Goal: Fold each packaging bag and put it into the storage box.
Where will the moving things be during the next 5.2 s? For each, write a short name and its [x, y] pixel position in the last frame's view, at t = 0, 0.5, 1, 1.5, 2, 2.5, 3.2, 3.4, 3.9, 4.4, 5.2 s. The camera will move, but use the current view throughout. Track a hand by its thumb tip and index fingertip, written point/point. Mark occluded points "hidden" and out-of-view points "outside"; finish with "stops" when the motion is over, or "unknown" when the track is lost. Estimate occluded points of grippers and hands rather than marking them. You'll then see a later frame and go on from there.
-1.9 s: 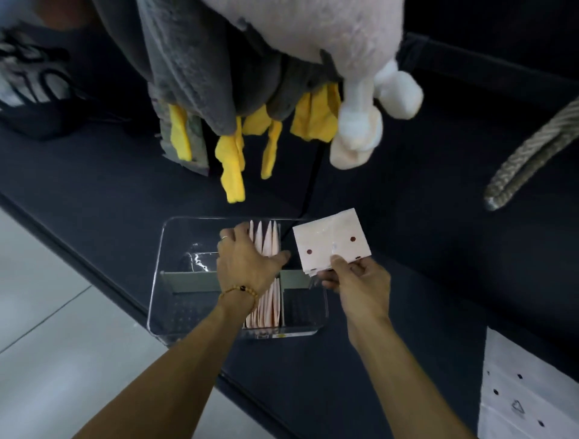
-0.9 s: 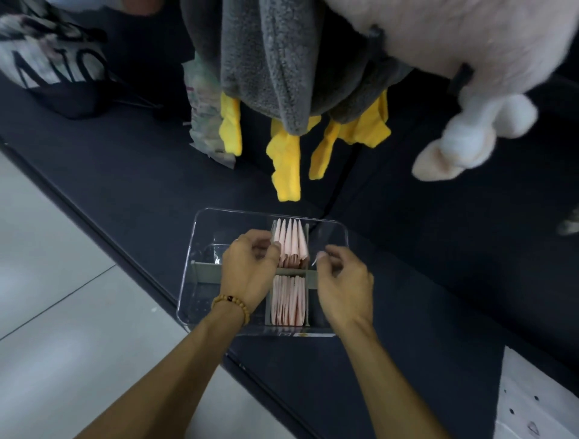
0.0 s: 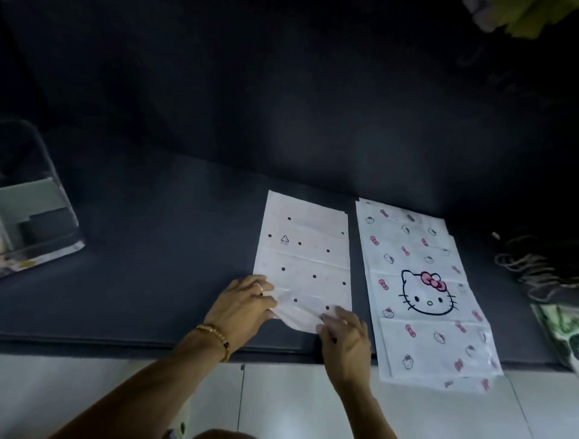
pink polka-dot plastic bag: [305, 261] [311, 257] [151, 260] [141, 276] [156, 271] [152, 269] [156, 267] [151, 266] [152, 268] [147, 259] [150, 271]
left hand: [276, 306]/[281, 296] [262, 293]/[273, 285] [134, 285]/[136, 296] [98, 273]/[102, 268] [110, 269]/[94, 273] [106, 266]/[84, 262] [130, 295]/[141, 259] [130, 295]/[142, 260] [146, 315]/[150, 269] [122, 281]/[138, 271] [94, 266]/[79, 261]
right hand: [320, 331]/[320, 319] [324, 300]/[318, 306] [223, 308]/[217, 303] [210, 273]/[211, 284] [216, 268]/[222, 284] [213, 262]/[225, 276] [142, 293]/[148, 258] [172, 302]/[174, 267] [194, 314]/[186, 286] [209, 275]/[200, 273] [208, 247]/[219, 252]

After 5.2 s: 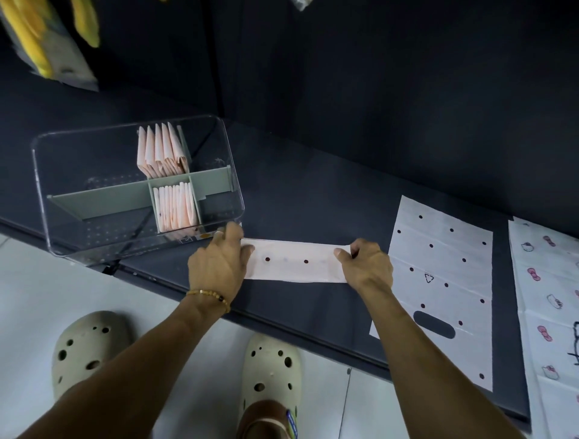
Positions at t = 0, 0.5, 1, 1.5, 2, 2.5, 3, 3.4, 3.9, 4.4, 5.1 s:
pink polka-dot plastic bag: [295, 262] [300, 261] [302, 262] [299, 257] [301, 253] [292, 267] [302, 272] [306, 267] [302, 272] [309, 276] [248, 175]
left hand: [247, 246]/[237, 240] [265, 266]/[265, 245] [264, 269]/[266, 241] [262, 271]/[269, 252] [278, 275]/[281, 268] [283, 268]/[276, 273] [286, 278]/[287, 266] [313, 283]/[322, 263] [278, 256]/[292, 230] [312, 254]/[311, 252] [181, 158]/[174, 156]
right hand: [339, 246]/[348, 253] [292, 267]/[296, 242] [345, 270]/[347, 243] [277, 285]/[279, 270] [309, 285]/[297, 271] [306, 261]/[307, 267] [322, 271]/[331, 257] [325, 291]/[333, 268] [323, 290]/[334, 261] [323, 288]/[339, 262] [265, 175]/[257, 179]

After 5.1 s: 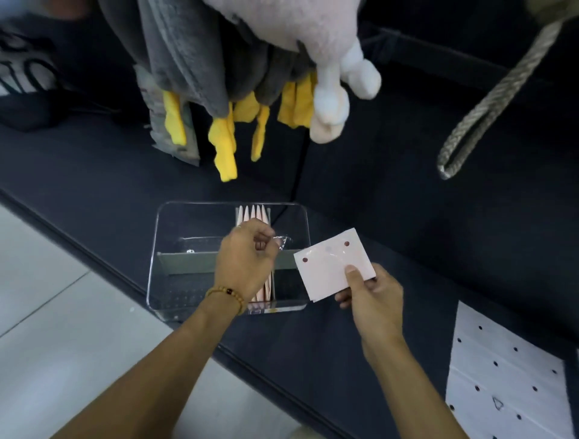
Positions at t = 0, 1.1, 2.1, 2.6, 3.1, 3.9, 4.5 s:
pink polka-dot plastic bag: [334, 264] [255, 224] hidden hidden hidden hidden hidden
pink polka-dot plastic bag: [508, 385] [508, 385] [505, 403] [494, 397] [410, 366] [380, 358] [382, 355]
left hand: [277, 239]/[274, 237] [243, 226]/[240, 217] outside/[471, 408] [447, 412]/[447, 409] [388, 368]/[380, 358] [341, 344]/[332, 349] [364, 375]/[357, 352]
right hand: [350, 267]/[343, 270] [252, 227]/[249, 226] outside outside [459, 400]/[455, 416] [434, 372]/[439, 387] [435, 368]/[441, 379]

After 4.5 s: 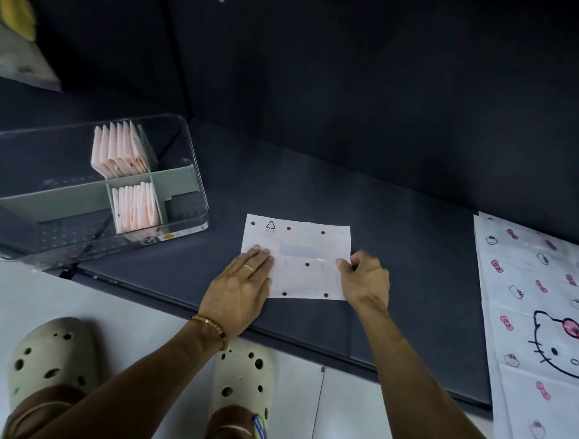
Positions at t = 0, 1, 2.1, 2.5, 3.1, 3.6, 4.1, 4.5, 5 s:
pink polka-dot plastic bag: [297, 258] [295, 257] [287, 263] [292, 263] [282, 262] [287, 264] [289, 251] [279, 250] [273, 256]
left hand: [268, 277]/[267, 259] [276, 289]/[272, 264] [245, 240]/[228, 246] [233, 261]/[251, 244] [246, 266]/[258, 237] [249, 266]/[261, 256] [246, 264]/[259, 254] [268, 269]/[265, 276] [265, 257]/[252, 260]
right hand: [342, 258]/[348, 267] [314, 297]/[319, 276] [338, 252]/[341, 260] [335, 251]/[342, 257] [292, 270]/[295, 244] [323, 277]/[329, 256] [276, 275]/[275, 271] [293, 265]/[288, 267] [293, 246]/[295, 254]

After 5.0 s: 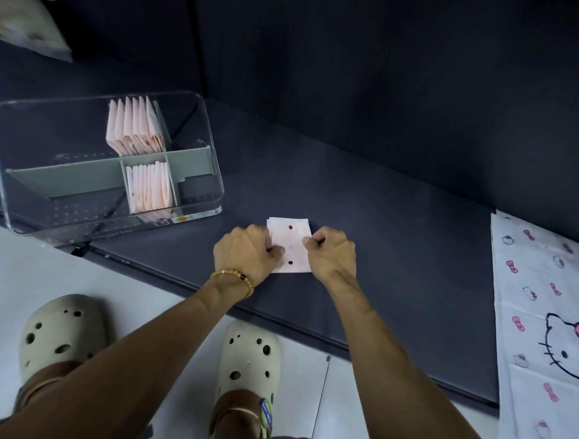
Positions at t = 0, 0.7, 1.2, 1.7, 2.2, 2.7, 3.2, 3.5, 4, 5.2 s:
pink polka-dot plastic bag: [289, 244] [297, 253] [301, 257] [299, 258] [268, 217] [208, 130] [162, 102] [128, 104] [135, 117] hidden
left hand: [279, 245]/[266, 247] [284, 259]/[274, 256] [292, 254]/[305, 238] [300, 241]/[305, 230] [264, 207]/[269, 202] [115, 108]/[89, 102] [115, 131]/[108, 122] [112, 131]/[102, 118] [116, 127]/[106, 116] [466, 304]/[482, 304]
right hand: [308, 235]/[309, 244] [316, 268]/[326, 250] [315, 268]/[323, 249] [317, 265]/[324, 243] [281, 213]/[285, 206] [227, 129]/[223, 129] [178, 108]/[176, 110] [135, 114]/[139, 122] [134, 122]/[136, 117] outside

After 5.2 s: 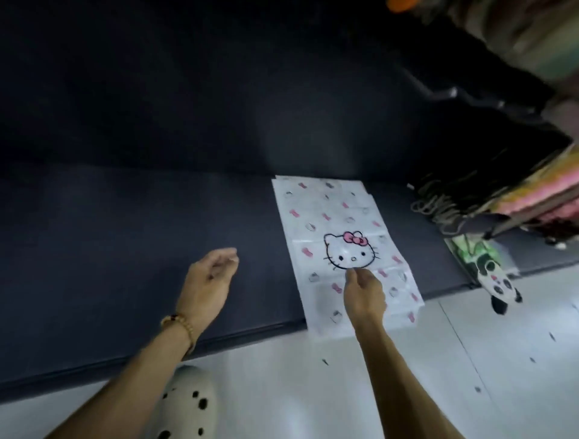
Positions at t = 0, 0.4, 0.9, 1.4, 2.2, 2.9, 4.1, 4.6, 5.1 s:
white Hello Kitty plastic bag: [348, 251] [340, 256] [305, 246] [181, 253] [167, 253] [162, 278] [161, 279] [160, 277] [162, 265]
left hand: [236, 258]/[244, 253] [325, 307]/[326, 274] [288, 266]/[290, 267] [92, 265]/[95, 292] [64, 276]/[71, 271] [46, 277]/[30, 304] [114, 324]/[106, 280] [111, 337]/[119, 286] [107, 311]/[119, 281]
right hand: [353, 270]/[348, 272] [350, 300]/[357, 290] [326, 275]/[318, 272] [254, 300]/[256, 315] [229, 250]/[229, 257] [225, 268]/[234, 279] [119, 311]/[128, 278] [189, 326]/[188, 294] [180, 289]/[187, 287]

